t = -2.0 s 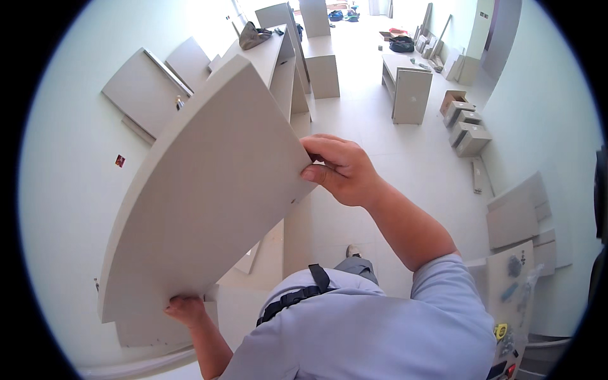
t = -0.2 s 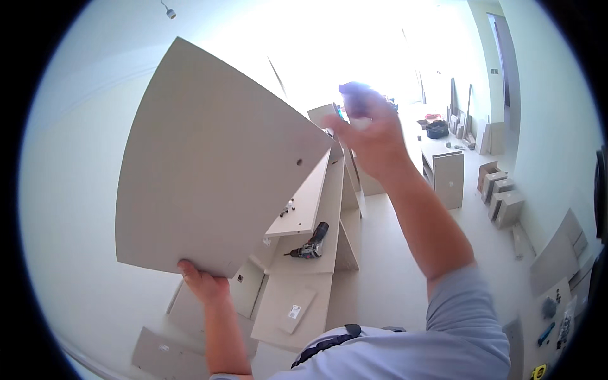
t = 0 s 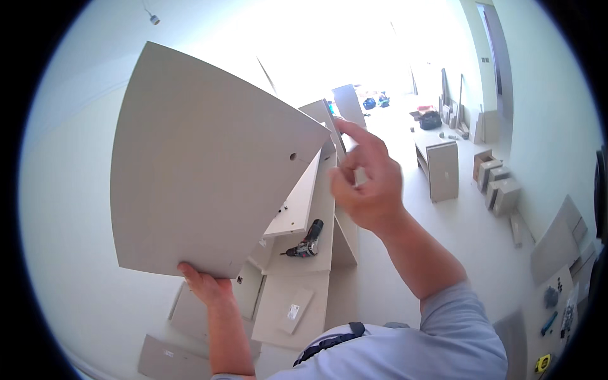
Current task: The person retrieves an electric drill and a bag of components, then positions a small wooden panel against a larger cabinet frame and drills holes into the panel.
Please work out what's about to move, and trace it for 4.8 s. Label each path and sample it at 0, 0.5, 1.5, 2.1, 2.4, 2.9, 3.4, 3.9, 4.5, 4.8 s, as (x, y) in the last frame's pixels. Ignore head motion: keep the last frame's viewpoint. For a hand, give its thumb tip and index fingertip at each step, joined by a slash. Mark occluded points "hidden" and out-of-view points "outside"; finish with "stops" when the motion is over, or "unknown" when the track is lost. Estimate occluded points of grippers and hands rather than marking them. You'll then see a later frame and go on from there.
beige wooden panel with round hole: (204, 163) (244, 192) (270, 250) (257, 277) (250, 285) (251, 288) (257, 301) (254, 307) (268, 309) (271, 304)
left hand: (176, 270)/(184, 242) (192, 278)/(209, 261) (228, 319)/(249, 311) (222, 350)/(241, 341) (217, 360)/(233, 350) (215, 361)/(231, 351) (226, 364)/(243, 357) (236, 371)/(249, 362) (251, 366)/(261, 360) (259, 364)/(267, 357)
right hand: (336, 175)/(344, 125) (330, 189)/(332, 140) (323, 245)/(315, 221) (307, 262)/(301, 243) (304, 276)/(293, 255) (299, 282)/(288, 258) (295, 290)/(283, 269) (296, 274)/(288, 267) (286, 214)/(284, 210) (289, 221)/(283, 218)

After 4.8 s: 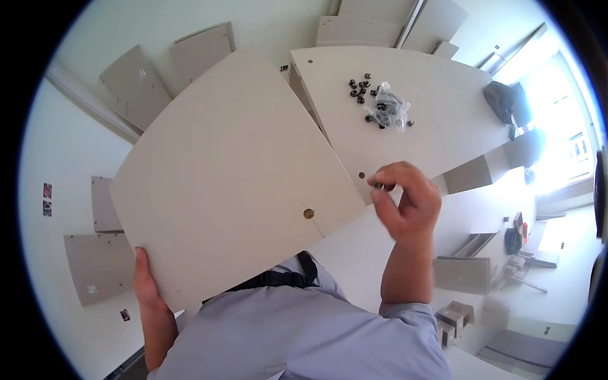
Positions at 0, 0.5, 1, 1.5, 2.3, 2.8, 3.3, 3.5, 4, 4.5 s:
beige wooden panel with round hole: (233, 180) (230, 147) (139, 143) (180, 169) (197, 168) (199, 168) (196, 166) (197, 169) stops
small narrow board with label: hidden (249, 195) (249, 195) (249, 195) (249, 195) (249, 195) (249, 195) (249, 195) (249, 195) (222, 212)
small black cam fitting: (378, 185) (337, 216) (360, 217) (368, 217) hidden hidden hidden hidden hidden hidden
left hand: (137, 248)/(159, 231) (172, 237)/(195, 233) (183, 235)/(197, 241) (159, 222)/(169, 212) (180, 203)/(187, 205) (185, 204)/(192, 206) (192, 204)/(195, 202) (193, 210)/(199, 208) (182, 212)/(191, 208) (181, 216)/(189, 207)
right hand: (378, 187)/(381, 173) (324, 229)/(333, 207) (228, 291)/(218, 285) (368, 218)/(371, 212) (385, 167)/(388, 158) (323, 200)/(322, 188) (238, 230)/(220, 219) (238, 230)/(220, 220) (227, 241)/(209, 229) (234, 230)/(228, 216)

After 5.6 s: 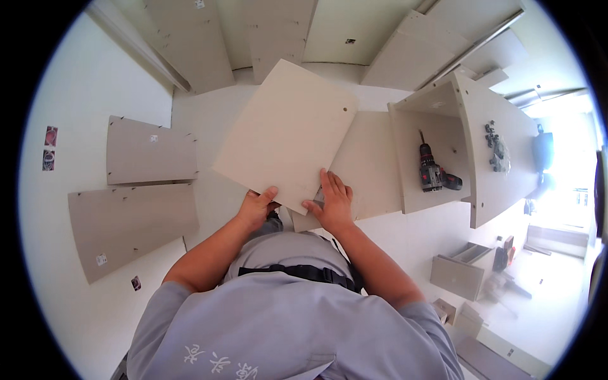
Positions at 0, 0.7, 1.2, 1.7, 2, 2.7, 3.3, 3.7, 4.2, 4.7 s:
beige wooden panel with round hole: (286, 136) (285, 136) (286, 134) (285, 134) (286, 134) (289, 133) (287, 133) (295, 143) (296, 144) (298, 147)
cordless electric drill: (431, 173) (431, 173) (431, 173) (431, 173) (431, 173) (425, 170) (372, 230) (370, 238) (370, 234) (371, 232)
left hand: (275, 186)/(276, 177) (272, 211)/(255, 186) (301, 225)/(302, 198) (302, 230)/(300, 201) (301, 230)/(299, 201) (299, 231)/(301, 204) (298, 229)/(305, 208) (306, 232)/(311, 216) stops
right hand: (304, 204)/(324, 169) (300, 199)/(318, 166) (303, 197)/(319, 165) (303, 196)/(317, 165) (378, 188)/(384, 171) (433, 180)/(435, 160) (359, 253)/(361, 232) (356, 263)/(360, 243) stops

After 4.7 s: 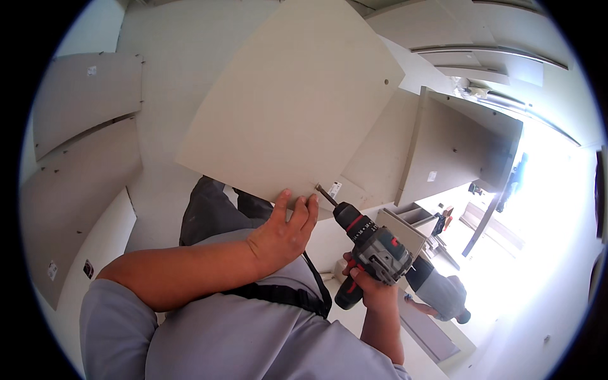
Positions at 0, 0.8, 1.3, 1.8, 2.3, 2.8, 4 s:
cordless electric drill: (377, 251) (377, 246) (375, 246) (375, 247) (374, 247) (372, 248) (359, 220)
right hand: (354, 272)/(360, 248) (362, 273)/(370, 244) (372, 271)/(379, 232) (376, 267)/(380, 226) (378, 268)/(381, 223) (378, 262)/(378, 222) (372, 247)/(372, 214)

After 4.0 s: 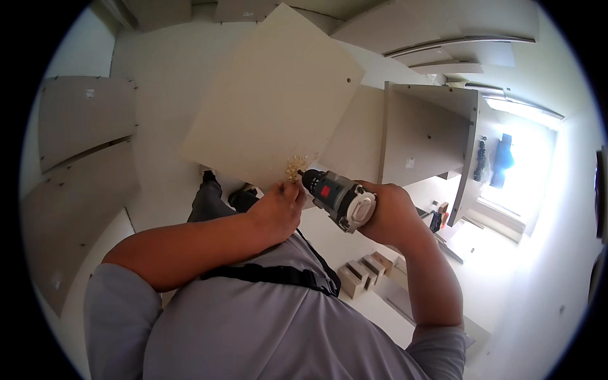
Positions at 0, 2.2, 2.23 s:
cordless electric drill: (338, 198) (400, 157) (400, 157)
left hand: (289, 217)/(288, 199) (258, 212)/(271, 186) (258, 211)/(271, 185)
right hand: (354, 221)/(349, 192) (371, 171)/(380, 154) (357, 171)/(365, 153)

